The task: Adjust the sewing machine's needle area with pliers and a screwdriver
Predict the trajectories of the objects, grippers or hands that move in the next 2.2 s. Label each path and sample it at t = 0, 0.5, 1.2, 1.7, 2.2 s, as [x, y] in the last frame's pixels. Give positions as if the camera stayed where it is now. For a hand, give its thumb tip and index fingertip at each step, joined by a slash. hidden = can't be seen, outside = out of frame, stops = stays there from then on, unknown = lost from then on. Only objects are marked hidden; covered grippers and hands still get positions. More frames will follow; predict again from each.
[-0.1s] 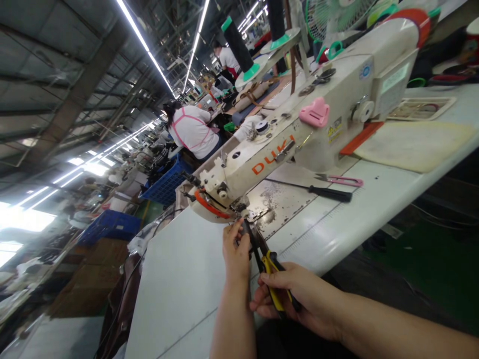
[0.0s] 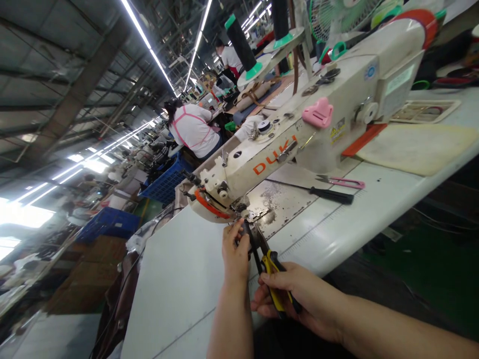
yellow and black pliers: [271, 266] [273, 264] [260, 257] [256, 255] [255, 256]
thin black strap: [254, 249] [255, 253] [247, 254] stops
right hand: [258, 276]/[260, 282] [262, 273]/[264, 284] [249, 264]/[247, 277] [241, 261]/[242, 272] [240, 263]/[243, 276]

